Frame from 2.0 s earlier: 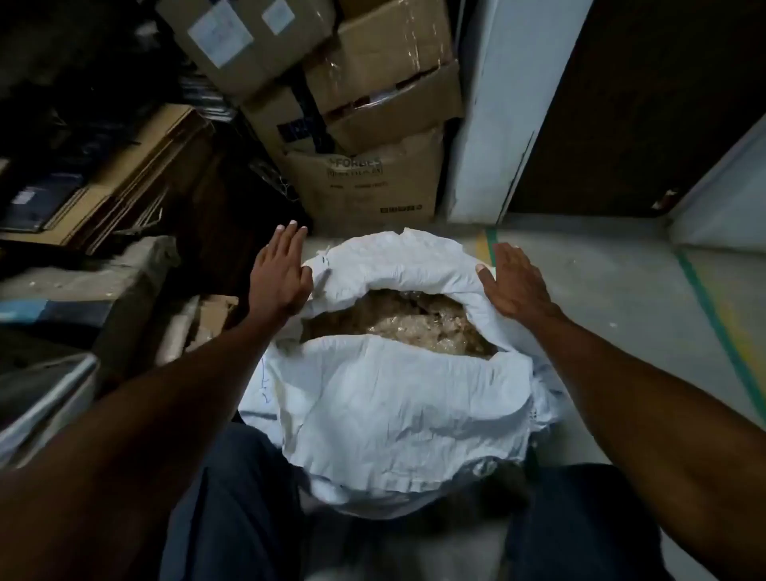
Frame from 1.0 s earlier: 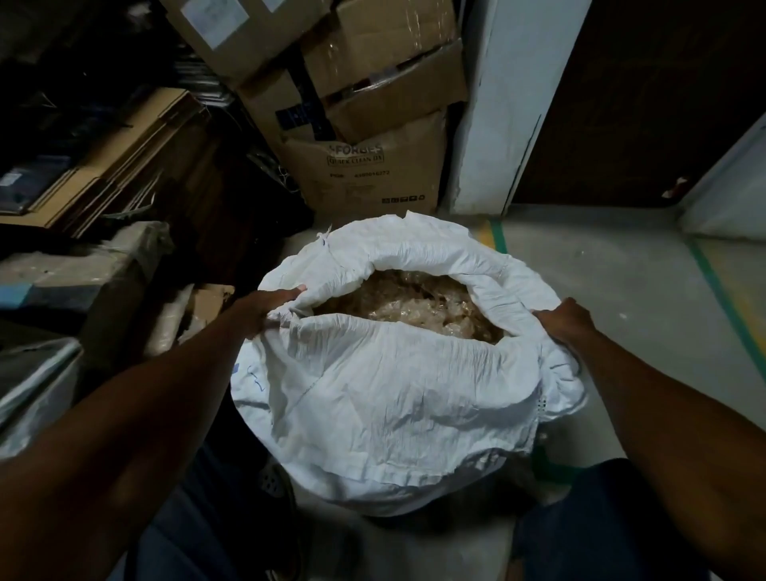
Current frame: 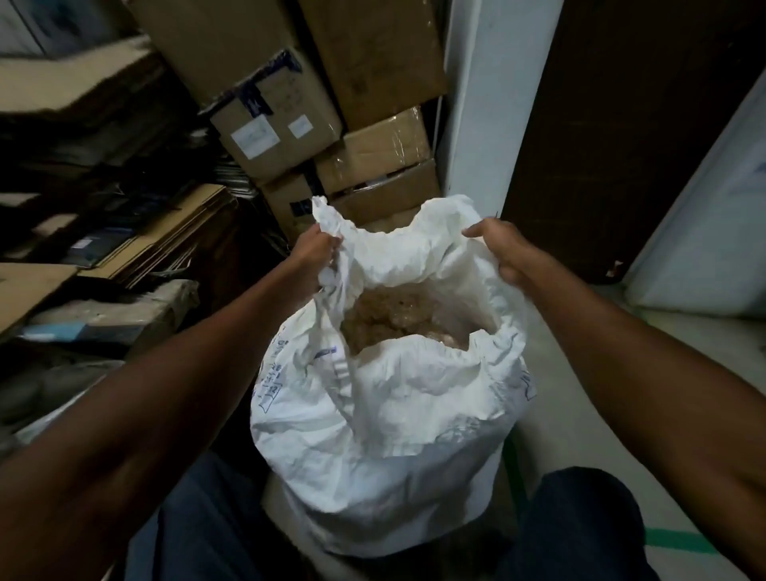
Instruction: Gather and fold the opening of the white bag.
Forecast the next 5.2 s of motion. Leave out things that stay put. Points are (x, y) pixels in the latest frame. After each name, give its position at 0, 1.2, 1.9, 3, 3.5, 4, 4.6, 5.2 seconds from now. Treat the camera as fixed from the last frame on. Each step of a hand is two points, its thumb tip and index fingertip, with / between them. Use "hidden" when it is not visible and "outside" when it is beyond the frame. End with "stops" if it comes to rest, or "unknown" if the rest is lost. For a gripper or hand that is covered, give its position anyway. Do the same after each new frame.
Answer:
white woven sack: (393, 381) (383, 412) (385, 403) (385, 404) (387, 398) (383, 393) (390, 403) (382, 400)
left hand: (339, 239)/(343, 230) (363, 229)/(367, 228) (397, 228)/(406, 221) (372, 226)/(374, 219) (396, 257)/(409, 184) (374, 233)/(383, 215) (397, 241)/(398, 221) (406, 252)/(406, 229)
right hand: (463, 236)/(464, 235) (386, 298)/(410, 267) (405, 233)/(407, 218) (420, 281)/(442, 251) (431, 232)/(421, 225) (409, 270)/(424, 235) (458, 244)/(470, 242) (408, 256)/(421, 241)

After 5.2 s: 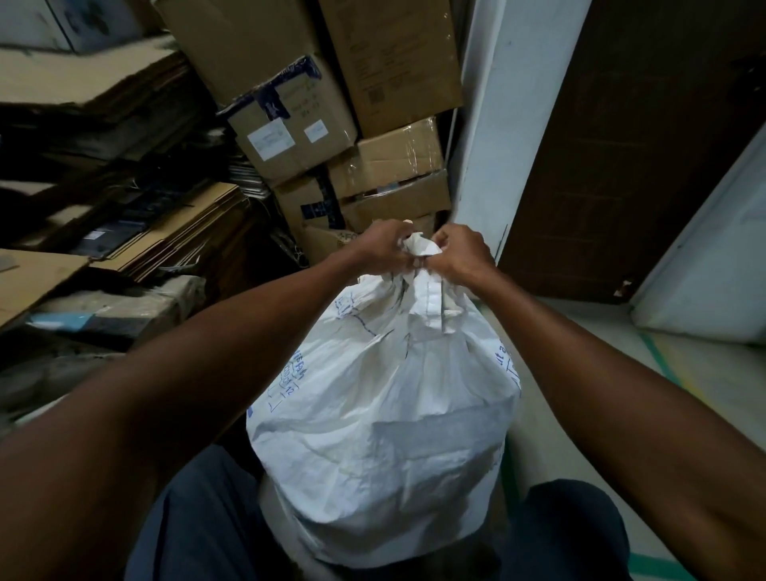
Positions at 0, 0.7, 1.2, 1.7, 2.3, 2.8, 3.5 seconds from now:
left hand: (415, 262)/(416, 239) (410, 249)/(412, 242) (419, 267)/(404, 252) (402, 248)/(408, 260) (386, 292)/(395, 275) (405, 256)/(405, 244) (380, 305)/(383, 261)
right hand: (417, 266)/(430, 252) (452, 246)/(458, 249) (412, 242)/(399, 242) (393, 276)/(421, 248) (418, 301)/(424, 279) (391, 276)/(433, 243) (410, 274)/(419, 249)

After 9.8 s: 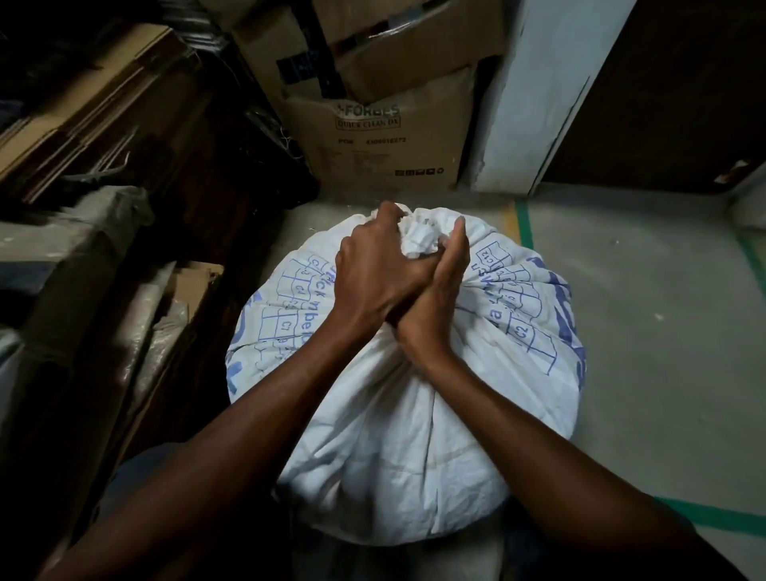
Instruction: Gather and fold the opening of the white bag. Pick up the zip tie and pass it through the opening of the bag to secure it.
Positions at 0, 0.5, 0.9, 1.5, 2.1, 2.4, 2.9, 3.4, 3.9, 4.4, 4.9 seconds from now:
white woven sack: (405, 374) (402, 372) (401, 377) (380, 379) (373, 374) (385, 388) (390, 395) (397, 385) (406, 373) stops
white zip tie with tag: hidden hidden hidden outside outside outside (69, 207) (357, 309) (395, 309) (400, 282) (479, 270)
left hand: (444, 237)/(405, 219) (420, 236)/(416, 207) (333, 239)/(328, 227) outside outside outside (107, 256)/(128, 244) (330, 320)/(340, 317) (388, 329)/(405, 323) (403, 330)/(394, 302) (399, 303)/(399, 287)
right hand: (388, 260)/(457, 228) (394, 265)/(419, 259) (382, 258)/(411, 261) (382, 278)/(434, 274) (377, 277)/(427, 274) (375, 281)/(421, 283) (380, 278)/(424, 275) (386, 281)/(418, 274) (399, 278)/(427, 265) (401, 275)/(426, 265) (382, 304)/(402, 271)

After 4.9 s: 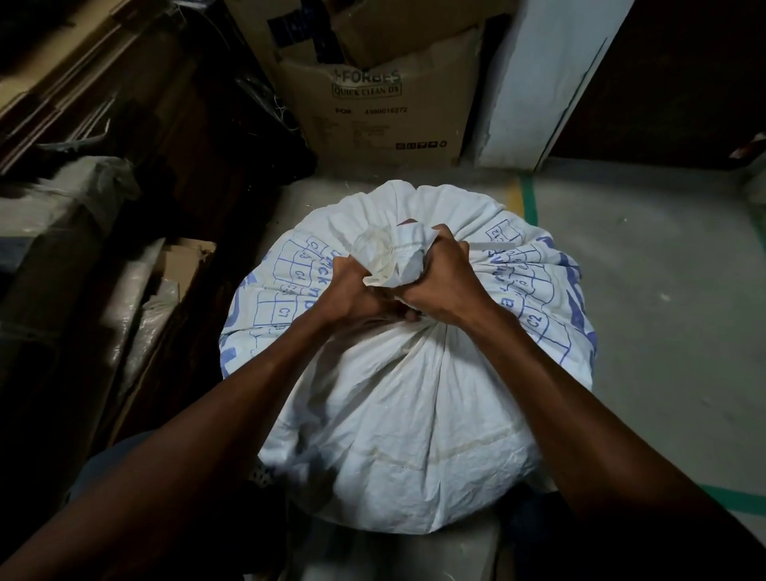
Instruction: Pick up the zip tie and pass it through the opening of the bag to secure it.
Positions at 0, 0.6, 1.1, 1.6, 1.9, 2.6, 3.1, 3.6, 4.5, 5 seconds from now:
white zip tie with tag: (485, 247) (484, 248) (469, 242) (449, 257) (449, 264) (419, 261) (422, 323) (424, 310) stops
left hand: (399, 282)/(398, 265) (396, 286)/(387, 297) (342, 237)/(351, 245) (436, 247)/(407, 263) (424, 244)/(409, 276) (424, 260)/(418, 247) (409, 256)/(406, 257) (410, 249)/(412, 249) (405, 234)/(407, 226) (403, 236)/(407, 226)
right hand: (380, 282)/(402, 246) (377, 274)/(444, 244) (400, 293)/(390, 234) (375, 333)/(369, 299) (370, 360)/(374, 327) (413, 312)/(405, 310) (478, 317)/(467, 324) (463, 259)/(457, 266) (433, 247)/(438, 271) (433, 248)/(436, 272)

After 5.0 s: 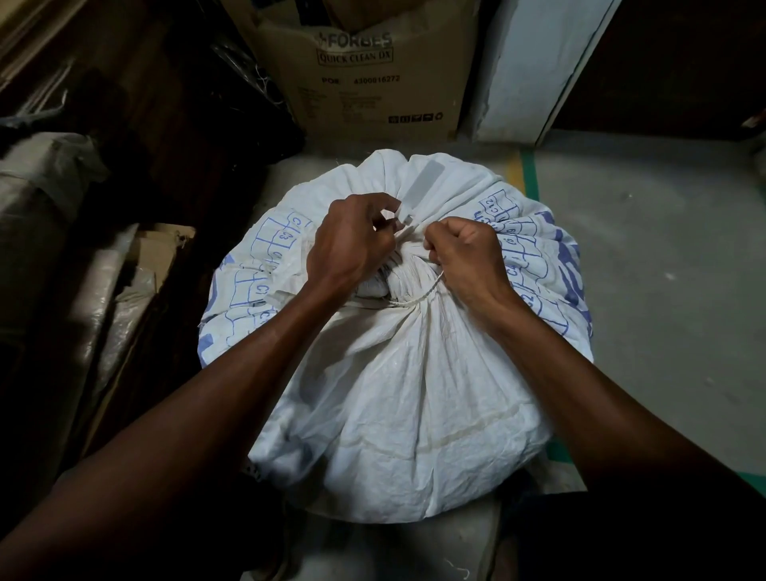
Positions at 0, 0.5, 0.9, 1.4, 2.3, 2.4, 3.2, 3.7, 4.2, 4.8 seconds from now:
white zip tie with tag: (413, 300) (411, 306) (412, 305) (415, 298) (409, 301) (410, 299) (428, 284) (421, 266) stops
left hand: (395, 217)/(399, 206) (418, 232)/(420, 207) (418, 226)/(410, 206) (409, 232)/(409, 222) (407, 238)/(427, 226) (407, 237)/(425, 224) (404, 248)/(430, 229) (417, 251)/(415, 236) (409, 244)/(423, 234) (423, 254)/(429, 241)
right hand: (428, 230)/(432, 256) (426, 230)/(432, 251) (439, 272)/(439, 277) (449, 244)/(457, 265) (436, 256)/(441, 273) (434, 252)/(438, 270) (435, 198)/(439, 217) (417, 188)/(430, 207) (420, 279)/(420, 276) (427, 288)/(427, 275)

